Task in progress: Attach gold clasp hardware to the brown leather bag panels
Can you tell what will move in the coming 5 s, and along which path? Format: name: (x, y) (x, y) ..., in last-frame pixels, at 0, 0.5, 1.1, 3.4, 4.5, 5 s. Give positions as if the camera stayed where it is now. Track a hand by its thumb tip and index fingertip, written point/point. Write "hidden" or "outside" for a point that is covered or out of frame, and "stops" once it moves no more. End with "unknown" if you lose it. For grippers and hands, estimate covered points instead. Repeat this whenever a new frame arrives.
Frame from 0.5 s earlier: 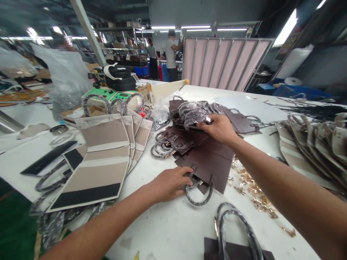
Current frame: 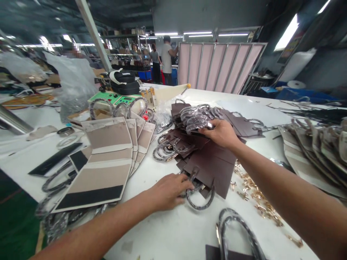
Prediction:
brown bag panels with gold clasps: (239, 252) (239, 252) (239, 252) (239, 252) (239, 252) outside
left hand: (184, 204)/(193, 191) (192, 202)/(206, 191) (184, 140)/(184, 140) (164, 148)/(161, 143) unknown
right hand: (200, 130)/(206, 133) (200, 128)/(206, 131) (202, 138)/(204, 136) (172, 138)/(174, 141) unknown

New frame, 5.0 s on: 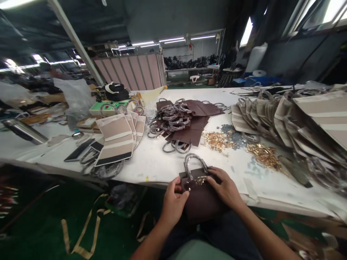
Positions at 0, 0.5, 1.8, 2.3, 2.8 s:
left hand: (187, 191)/(181, 179) (189, 196)/(181, 185) (120, 120)/(115, 118) (117, 114)/(115, 118) (125, 118)/(120, 118)
right hand: (208, 177)/(208, 172) (211, 183)/(210, 176) (163, 144)/(162, 140) (131, 133)/(131, 131) (132, 126)/(132, 122)

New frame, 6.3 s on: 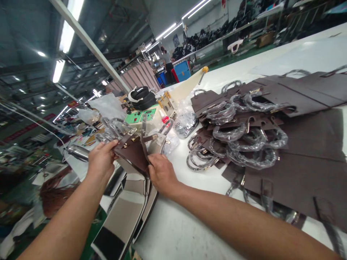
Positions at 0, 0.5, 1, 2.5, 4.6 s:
stack of beige-lined bag panels: (131, 186) (102, 187) (110, 191) (141, 196) (141, 196)
right hand: (151, 166)/(145, 163) (107, 189)/(103, 185) (124, 178)/(109, 172) unknown

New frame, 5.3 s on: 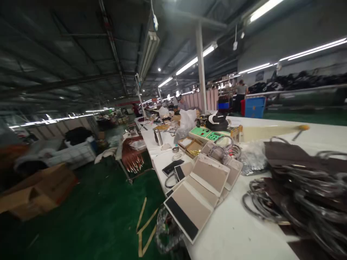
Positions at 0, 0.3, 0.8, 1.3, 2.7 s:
stack of beige-lined bag panels: (200, 191) (200, 191) (198, 183) (196, 183) (208, 170)

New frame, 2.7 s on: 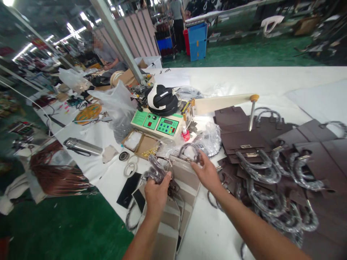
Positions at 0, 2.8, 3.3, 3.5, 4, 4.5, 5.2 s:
stack of beige-lined bag panels: (173, 202) hidden (182, 161) stops
bunch of brown panels with wrapped handles: (314, 152) (314, 152) (314, 152) (314, 152) (314, 152) (314, 152) (333, 151)
right hand: (192, 165)/(194, 153) (222, 176)/(219, 167) outside outside outside outside outside

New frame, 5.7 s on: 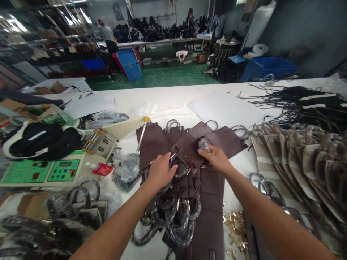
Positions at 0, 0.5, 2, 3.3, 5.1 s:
bunch of brown panels with wrapped handles: (209, 147) (208, 150) (186, 148) (192, 149) hidden
left hand: (175, 165)/(172, 155) (179, 157)/(181, 150) (150, 190)/(154, 187) (155, 188)/(157, 189) (158, 179)/(159, 176)
right hand: (199, 151)/(202, 155) (175, 186)/(181, 175) (158, 188)/(161, 183) (162, 187)/(162, 184) unknown

